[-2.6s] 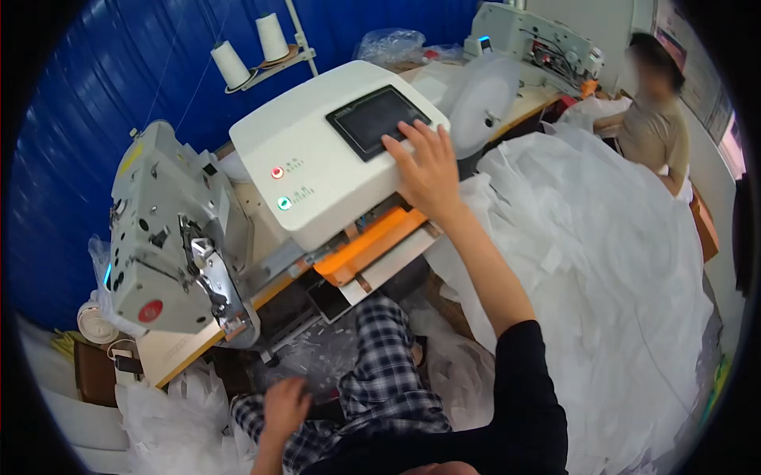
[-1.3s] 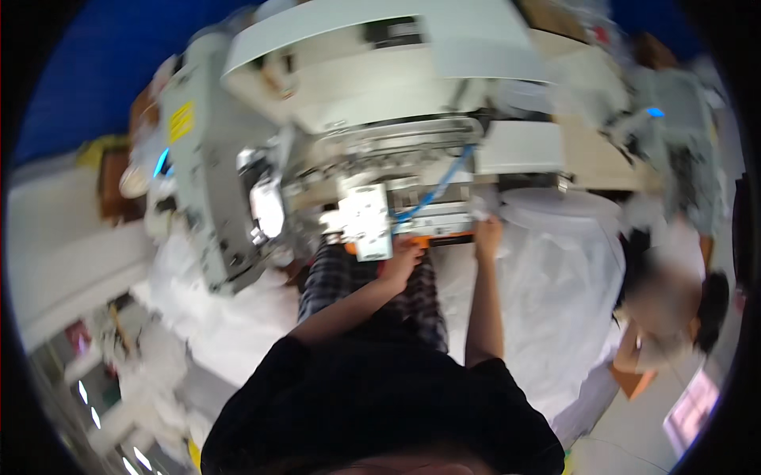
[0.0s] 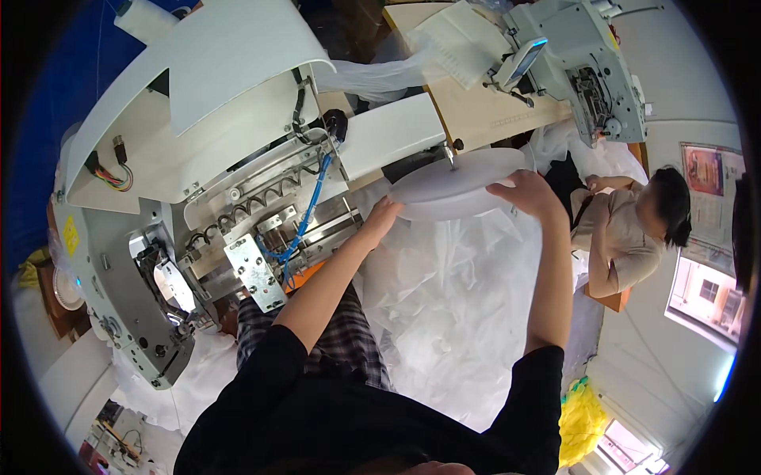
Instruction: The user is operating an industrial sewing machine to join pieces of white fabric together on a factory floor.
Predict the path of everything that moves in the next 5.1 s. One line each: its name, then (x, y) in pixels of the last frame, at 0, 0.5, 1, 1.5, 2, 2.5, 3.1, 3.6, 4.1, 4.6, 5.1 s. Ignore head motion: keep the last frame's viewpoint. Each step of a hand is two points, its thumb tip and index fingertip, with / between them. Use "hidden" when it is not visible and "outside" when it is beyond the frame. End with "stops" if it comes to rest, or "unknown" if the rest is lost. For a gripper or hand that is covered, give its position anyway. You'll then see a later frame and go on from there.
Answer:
narrow white tape strip: hidden hidden hidden hidden hidden (409, 207) (378, 216) (387, 218) (383, 205) stops
left hand: (405, 200)/(406, 198) (433, 203)/(411, 203) (428, 197)/(411, 212) (419, 195)/(420, 209) (422, 200)/(419, 213) (405, 204)/(404, 217) (358, 228)/(359, 237) (357, 280)/(356, 290) (361, 289)/(358, 289) stops
right hand: (497, 193)/(501, 177) (489, 188)/(496, 168) (486, 187)/(494, 174) (484, 189)/(492, 169) (486, 184)/(496, 170) (488, 186)/(495, 172) (372, 241)/(372, 224) (403, 229)/(400, 229) (373, 209)/(373, 207) (373, 210)/(373, 214) (372, 210)/(373, 218)

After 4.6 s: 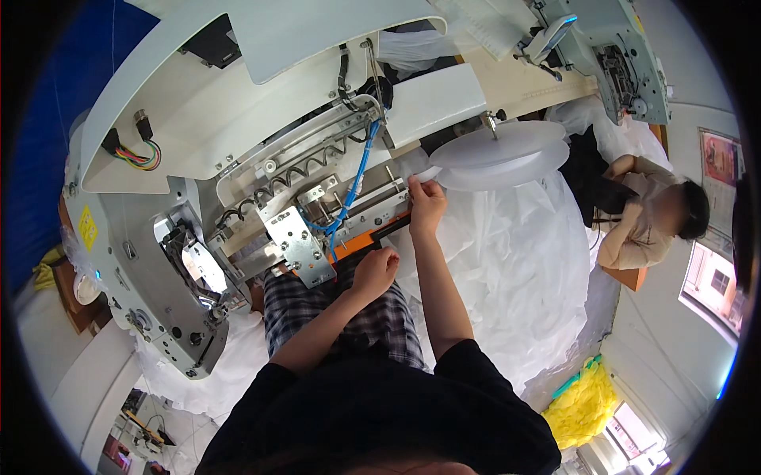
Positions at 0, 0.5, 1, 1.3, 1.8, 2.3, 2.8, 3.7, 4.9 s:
white hinged machine cover with screen: (258, 56) (258, 56) (258, 56) (258, 56) (258, 56) (258, 56) (258, 56) (258, 56) (274, 288)
narrow white tape strip: (422, 176) (420, 176) (413, 178) (412, 180) (404, 183) (403, 184) (400, 184) hidden hidden
left hand: (397, 261)/(395, 260) (399, 262)/(398, 261) (400, 225)/(394, 188) (398, 229)/(390, 188) (389, 229)/(376, 197) (373, 262)/(346, 243) (360, 246)/(358, 241) (377, 264)/(381, 250) (297, 341)/(297, 337)
right hand: (413, 179)/(412, 183) (412, 179)/(413, 187) (410, 185)/(406, 192) (411, 188)/(404, 195) (417, 201)/(416, 195) (390, 215)/(380, 199) (373, 224)/(363, 209) (388, 224)/(373, 211) (302, 272)/(312, 275)

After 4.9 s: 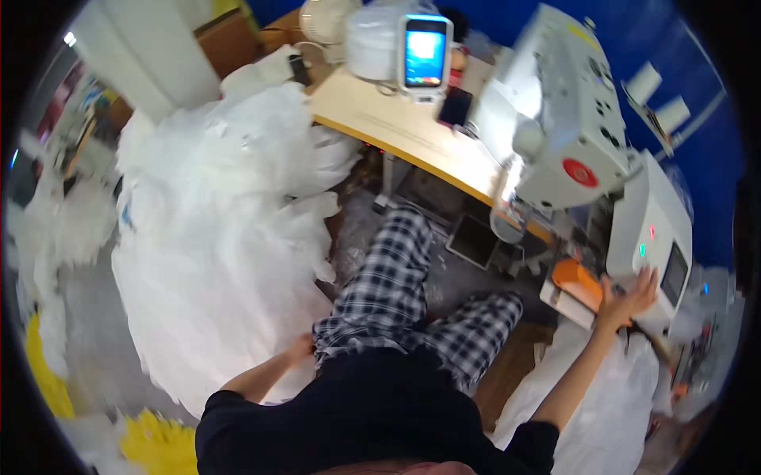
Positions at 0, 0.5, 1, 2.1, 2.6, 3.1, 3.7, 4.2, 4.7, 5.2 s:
white fabric piece: hidden hidden hidden (231, 221) (323, 274) (416, 304) (443, 288) (466, 274) (424, 264) (429, 234)
left hand: (318, 343)/(322, 341) (342, 379)/(344, 386) (324, 396)/(317, 401) (201, 314)/(179, 302) (124, 216)/(123, 202) (415, 240)/(426, 227) (431, 243)/(439, 235) (444, 204)/(457, 190) (339, 180)/(342, 179) (338, 161)/(340, 159)
right hand: (610, 271)/(649, 268) (473, 314)/(500, 299) (502, 304)/(504, 313) (311, 150)/(316, 141) (532, 282)/(529, 277) (480, 286)/(496, 269) (517, 296)/(527, 288) (563, 290)/(573, 281) (518, 260)/(516, 263) (529, 229)/(528, 237)

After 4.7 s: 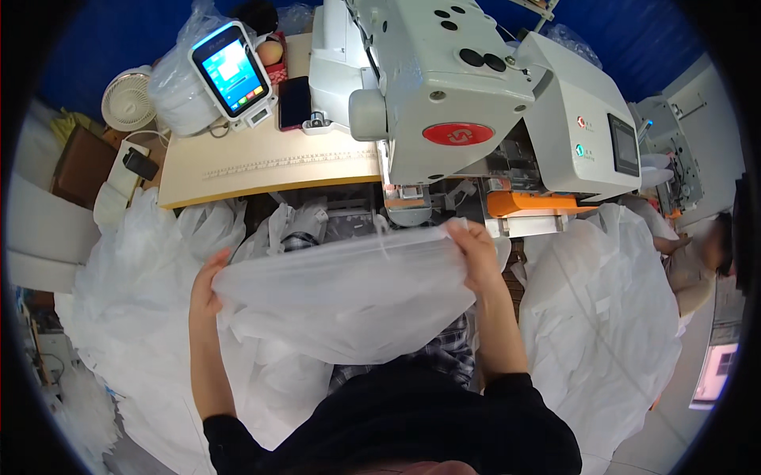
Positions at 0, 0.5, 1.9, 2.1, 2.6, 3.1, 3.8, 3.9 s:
white fabric piece: (351, 297) (336, 267) (362, 285) (368, 271) (376, 276) (362, 286) (352, 281) (355, 275)
left hand: (225, 262)/(227, 258) (212, 245)/(212, 241) (203, 268)/(200, 279) (221, 262)/(215, 273) (200, 297)/(196, 292) (177, 342)/(175, 337) (205, 260)/(202, 260) (208, 265)/(205, 267)
right hand: (444, 234)/(444, 236) (438, 193)/(442, 200) (495, 219)/(502, 216) (502, 198)/(510, 198) (480, 300)/(479, 252) (448, 220)/(452, 209) (494, 233)/(496, 233) (500, 220)/(504, 221)

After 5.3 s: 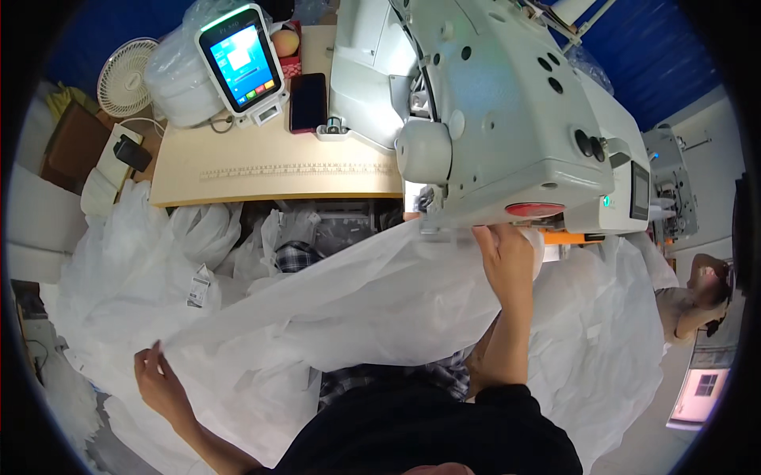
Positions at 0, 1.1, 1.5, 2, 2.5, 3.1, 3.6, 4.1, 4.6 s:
white fabric piece: (363, 303) (390, 302) (379, 304) (411, 290) (401, 294) (585, 343) stops
white fabric piece: hidden hidden hidden (221, 305) (250, 312) (248, 344) (344, 348) (343, 330) (328, 301)
left hand: (158, 351)/(154, 342) (217, 262)/(209, 284) (249, 315)/(238, 307) (193, 295)/(197, 289) (210, 303)/(211, 297) (248, 343)/(255, 331) (287, 311)/(295, 300) (260, 287)/(263, 286) (252, 251)/(250, 246)
right hand: (467, 236)/(482, 224) (518, 232)/(524, 242) (534, 238)/(539, 237) (523, 269)/(517, 251) (483, 330)/(488, 326) (307, 317)/(293, 277) (464, 281)/(477, 259) (451, 260)/(456, 264) (454, 226)/(459, 237)

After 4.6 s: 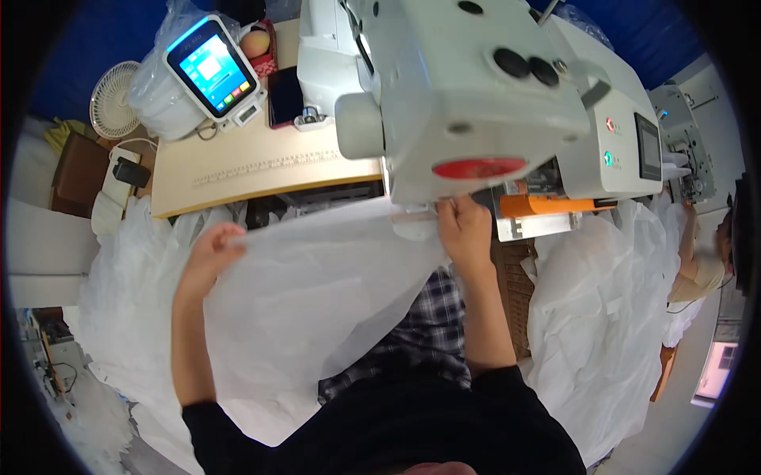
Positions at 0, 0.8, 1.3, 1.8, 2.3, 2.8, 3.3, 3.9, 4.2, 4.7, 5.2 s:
white fabric piece: (315, 291) (282, 310) (335, 317) (371, 293) (342, 276) (303, 298) (329, 308) (355, 288) (354, 276) (337, 291) (340, 286)
left hand: (241, 249)/(240, 244) (164, 313)/(162, 312) (210, 285)/(204, 286) (249, 263)/(242, 273) (209, 289)/(207, 287) (168, 309)/(165, 304) (192, 279)/(195, 279) (208, 264)/(203, 278) (217, 259)/(217, 266) (199, 318)/(201, 321) (196, 286)/(199, 286)
right hand: (442, 201)/(449, 213) (448, 221)/(458, 200) (503, 238)/(500, 239) (535, 196)/(541, 200) (430, 324)/(419, 319) (470, 218)/(478, 202) (490, 259)/(494, 263) (527, 197)/(532, 205) (536, 180)/(544, 175) (488, 197)/(495, 189) (444, 218)/(456, 206)

